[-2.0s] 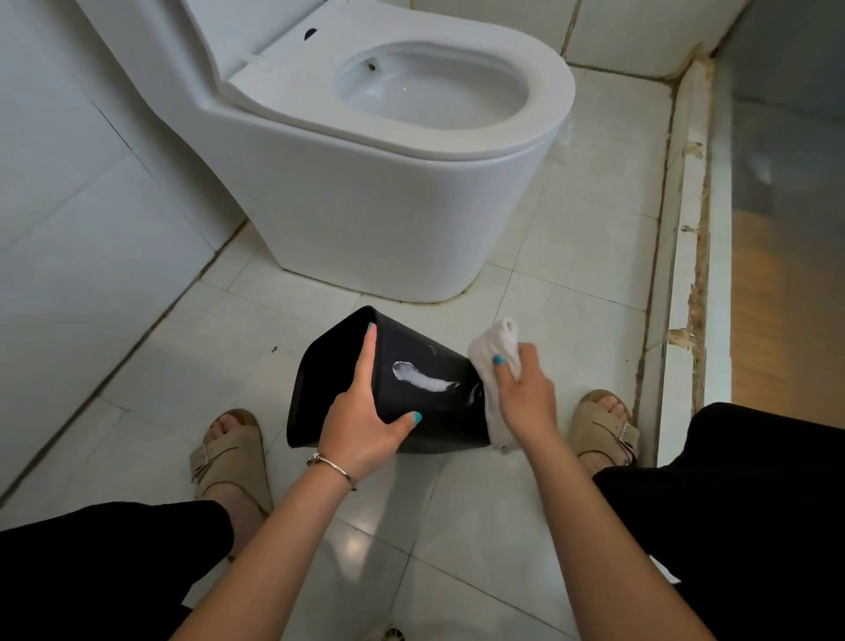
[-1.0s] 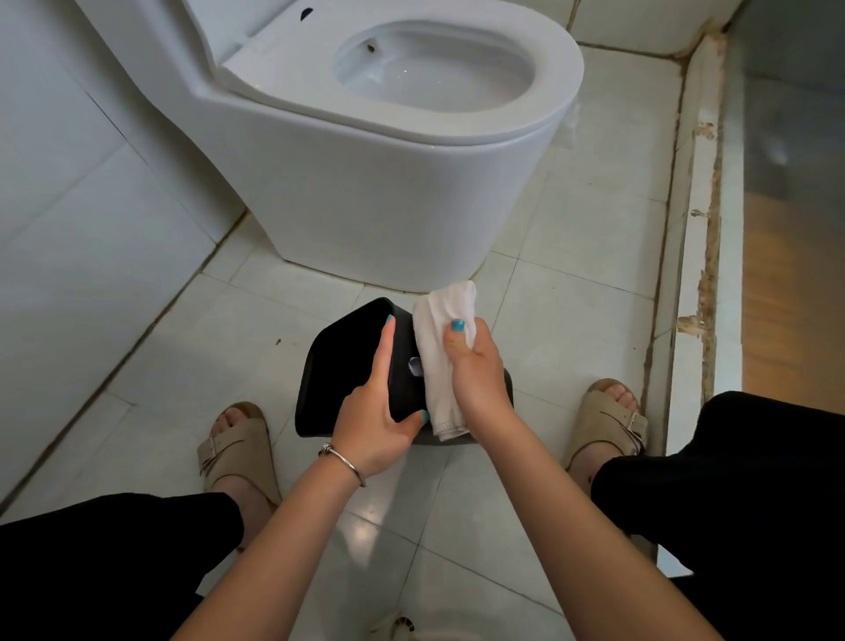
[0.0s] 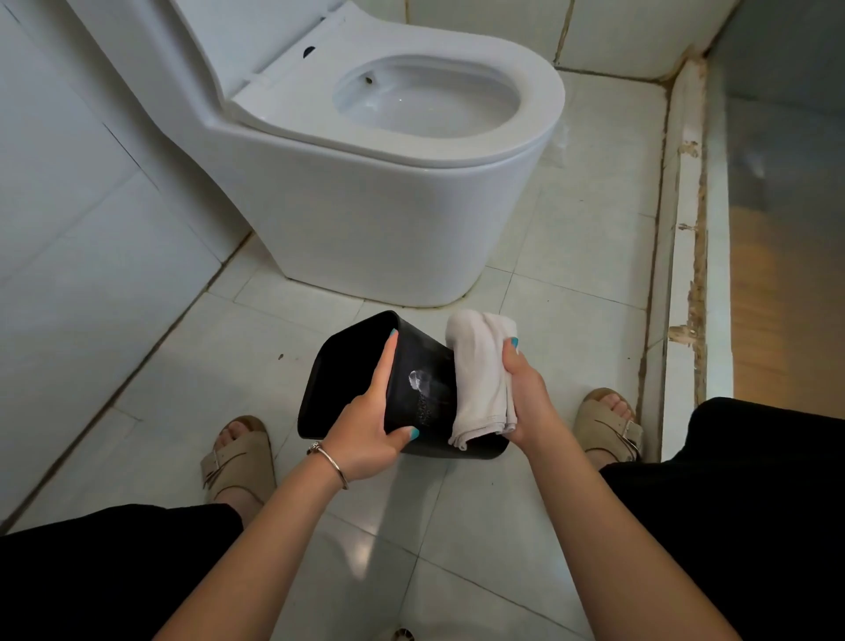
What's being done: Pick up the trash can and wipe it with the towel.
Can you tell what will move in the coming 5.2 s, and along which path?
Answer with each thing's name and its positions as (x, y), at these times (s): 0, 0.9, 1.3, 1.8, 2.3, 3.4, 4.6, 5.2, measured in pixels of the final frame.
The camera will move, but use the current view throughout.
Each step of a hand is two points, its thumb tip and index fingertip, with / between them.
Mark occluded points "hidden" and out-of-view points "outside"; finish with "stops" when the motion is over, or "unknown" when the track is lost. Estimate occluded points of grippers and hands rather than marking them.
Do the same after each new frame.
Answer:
black trash can: (404, 387) (406, 385) (402, 386) (404, 384) (397, 385) stops
white towel: (481, 375) (478, 379) (480, 386) (472, 385) (442, 375) (431, 365) (437, 373) (430, 364)
left hand: (417, 427)/(391, 330) (424, 423)/(396, 325) (417, 423)/(391, 327) (419, 420)/(396, 326) (412, 429)/(390, 335) (403, 422)/(379, 339) (388, 425)/(364, 342) (400, 424)/(383, 339)
right hand: (503, 339)/(487, 346) (486, 349)/(495, 345) (497, 363)/(504, 348) (486, 364)/(492, 331) (450, 348)/(452, 317) (407, 399)/(443, 311) (422, 423)/(436, 321) (427, 418)/(432, 317)

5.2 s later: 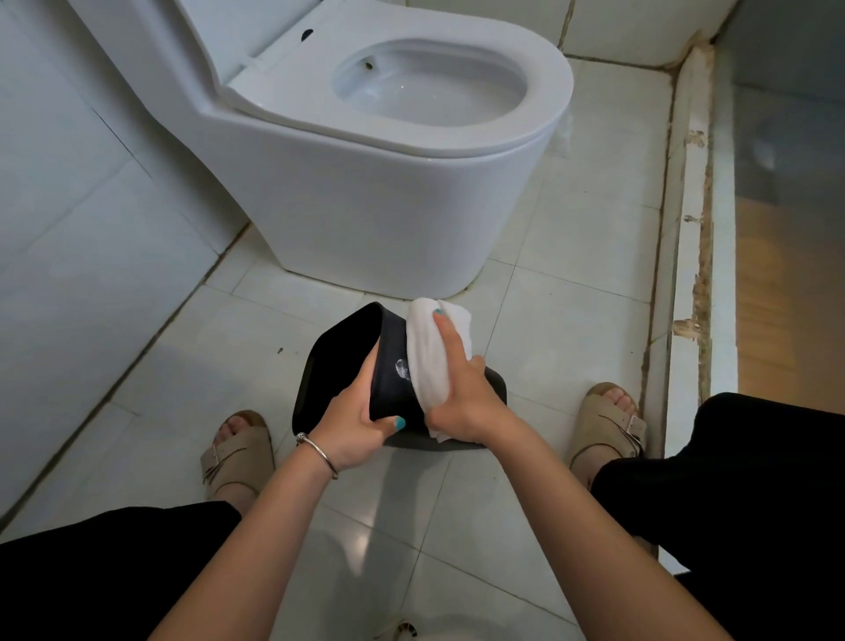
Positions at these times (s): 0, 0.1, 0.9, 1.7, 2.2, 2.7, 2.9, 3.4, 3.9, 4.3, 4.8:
white towel: (434, 359) (415, 354) (426, 355) (427, 354) (415, 351) (431, 348) (437, 331) (447, 328) (478, 339) (485, 346) (445, 314)
left hand: (404, 421)/(386, 334) (405, 422)/(387, 335) (406, 420)/(389, 334) (410, 416)/(393, 327) (406, 415)/(393, 329) (405, 417)/(385, 325) (412, 415)/(401, 322) (417, 416)/(407, 327) (420, 418)/(405, 329) (419, 419)/(401, 332) (421, 428)/(407, 338)
right hand: (431, 415)/(436, 311) (416, 413)/(416, 306) (406, 405)/(427, 304) (413, 395)/(423, 307) (401, 385)/(417, 297) (403, 367)/(446, 301) (411, 348)/(451, 292) (427, 333)/(457, 288) (454, 340)/(481, 301) (471, 341)/(488, 307) (432, 328)/(448, 280)

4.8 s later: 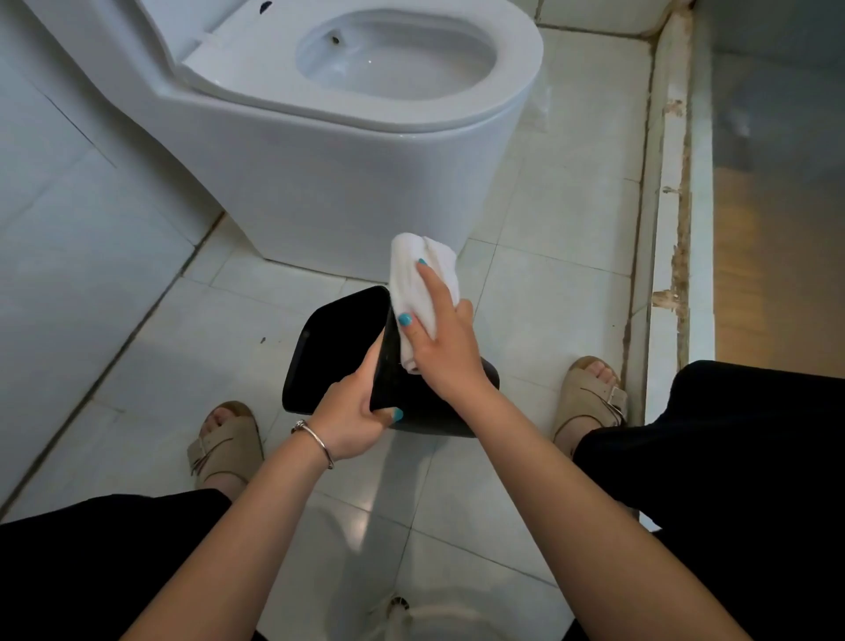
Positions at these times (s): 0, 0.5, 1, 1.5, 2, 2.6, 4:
black trash can: (388, 363) (372, 351) (379, 368) stops
white towel: (420, 293) (460, 334) (425, 323) (436, 323) (395, 322) (386, 304) (411, 326)
left hand: (401, 408)/(383, 320) (378, 387)/(362, 303) (389, 408)/(366, 329) (384, 400)/(353, 326) (382, 416)/(360, 337) (391, 413)/(371, 334) (373, 414)/(363, 344)
right hand: (407, 308)/(421, 259) (459, 329)/(482, 303) (413, 326)/(435, 284) (425, 347)/(440, 290) (386, 340)/(398, 286) (380, 322)/(385, 270) (389, 349)/(405, 300)

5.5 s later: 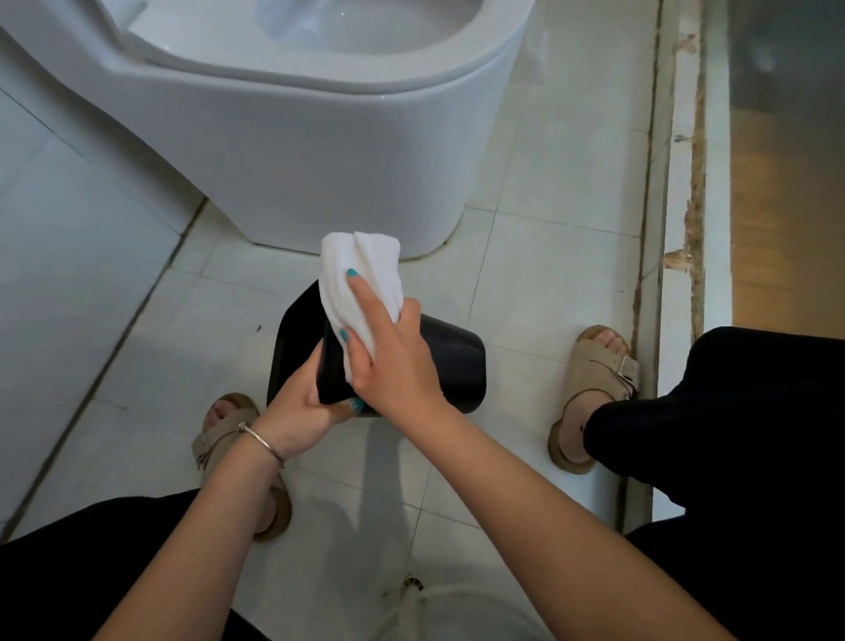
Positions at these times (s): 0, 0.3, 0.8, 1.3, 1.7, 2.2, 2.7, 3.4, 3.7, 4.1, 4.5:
white towel: (359, 291) (415, 297) (473, 311) (483, 302) (384, 309) (409, 317) (363, 314) (350, 319) (438, 326) (411, 306) (453, 331)
left hand: (372, 404)/(358, 326) (366, 399)/(352, 333) (349, 398)/(336, 340) (343, 399)/(329, 342) (355, 404)/(340, 337) (361, 403)/(348, 336) (377, 407)/(365, 342) (373, 412)/(361, 349) (370, 410)/(350, 348) (387, 408)/(385, 341) (376, 411)/(374, 344)
right hand: (349, 328)/(355, 271) (405, 320)/(413, 276) (462, 326)/(471, 291) (462, 314)/(483, 278) (396, 319)/(408, 281) (396, 327)/(433, 273) (356, 328)/(382, 273) (341, 337)/(366, 280) (429, 332)/(457, 290) (404, 312)/(431, 269) (452, 328)/(473, 297)

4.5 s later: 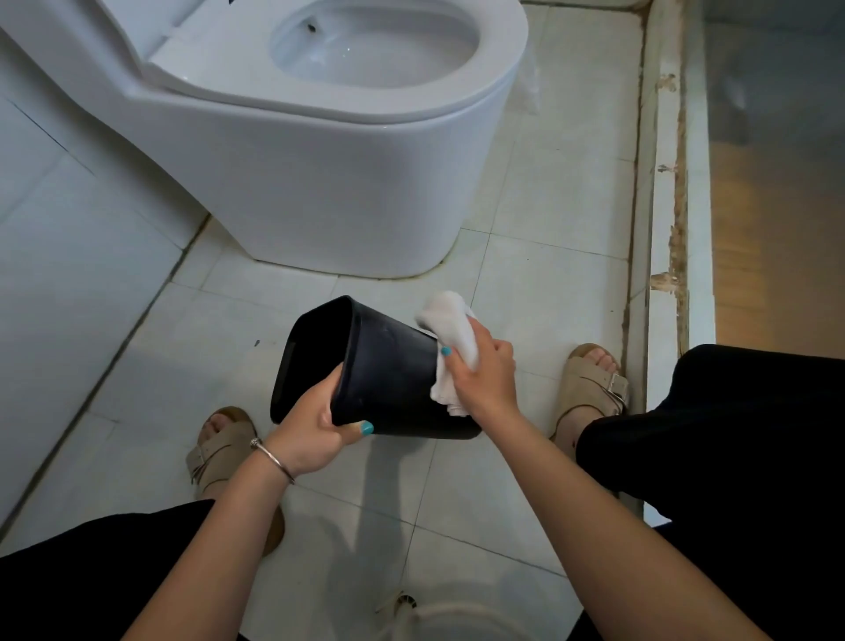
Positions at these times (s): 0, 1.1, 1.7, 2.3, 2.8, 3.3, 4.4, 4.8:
black trash can: (376, 370) (363, 377) (357, 386) (349, 398) (370, 394) (367, 405) (389, 389) (400, 397)
white towel: (449, 346) (461, 356) (450, 362) (436, 364) (453, 339) (477, 332) (470, 357) (470, 363)
left hand: (374, 423)/(373, 358) (350, 437)/(342, 377) (359, 392)/(292, 328) (346, 358)/(278, 328) (379, 368)/(321, 310) (397, 424)/(350, 380) (384, 453)/(305, 370) (397, 466)/(316, 403)
right hand: (448, 344)/(468, 314) (458, 354)/(481, 329) (445, 362)/(471, 333) (430, 362)/(459, 330) (448, 332)/(484, 305) (468, 325)/(509, 303) (462, 349)/(497, 326) (459, 362)/(491, 334)

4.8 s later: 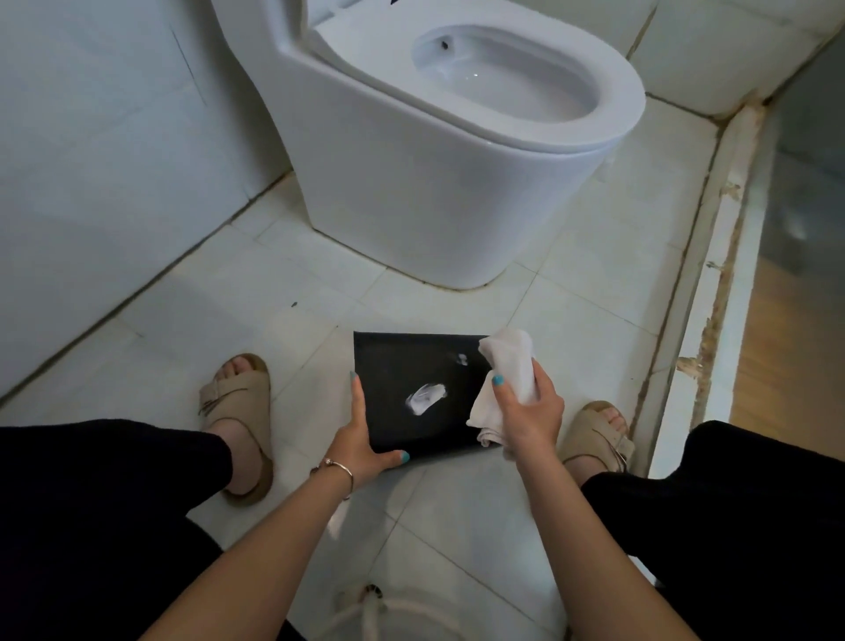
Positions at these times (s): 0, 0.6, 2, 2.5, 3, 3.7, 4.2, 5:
white towel: (504, 381) (484, 374) (505, 383) (525, 352) (524, 365) (536, 348) (516, 344) (519, 386)
left hand: (409, 455)/(353, 372) (416, 420)/(378, 357) (482, 357)/(494, 294) (503, 320)/(483, 318) (495, 294)/(466, 308) (523, 279)/(511, 299) (517, 277)/(526, 294) (539, 301)/(549, 357)
right hand: (496, 376)/(530, 361) (472, 380)/(503, 346) (529, 360)/(517, 349) (544, 330)/(575, 336) (563, 338)/(576, 326) (575, 298)/(582, 346) (525, 343)/(553, 281) (487, 413)/(508, 326)

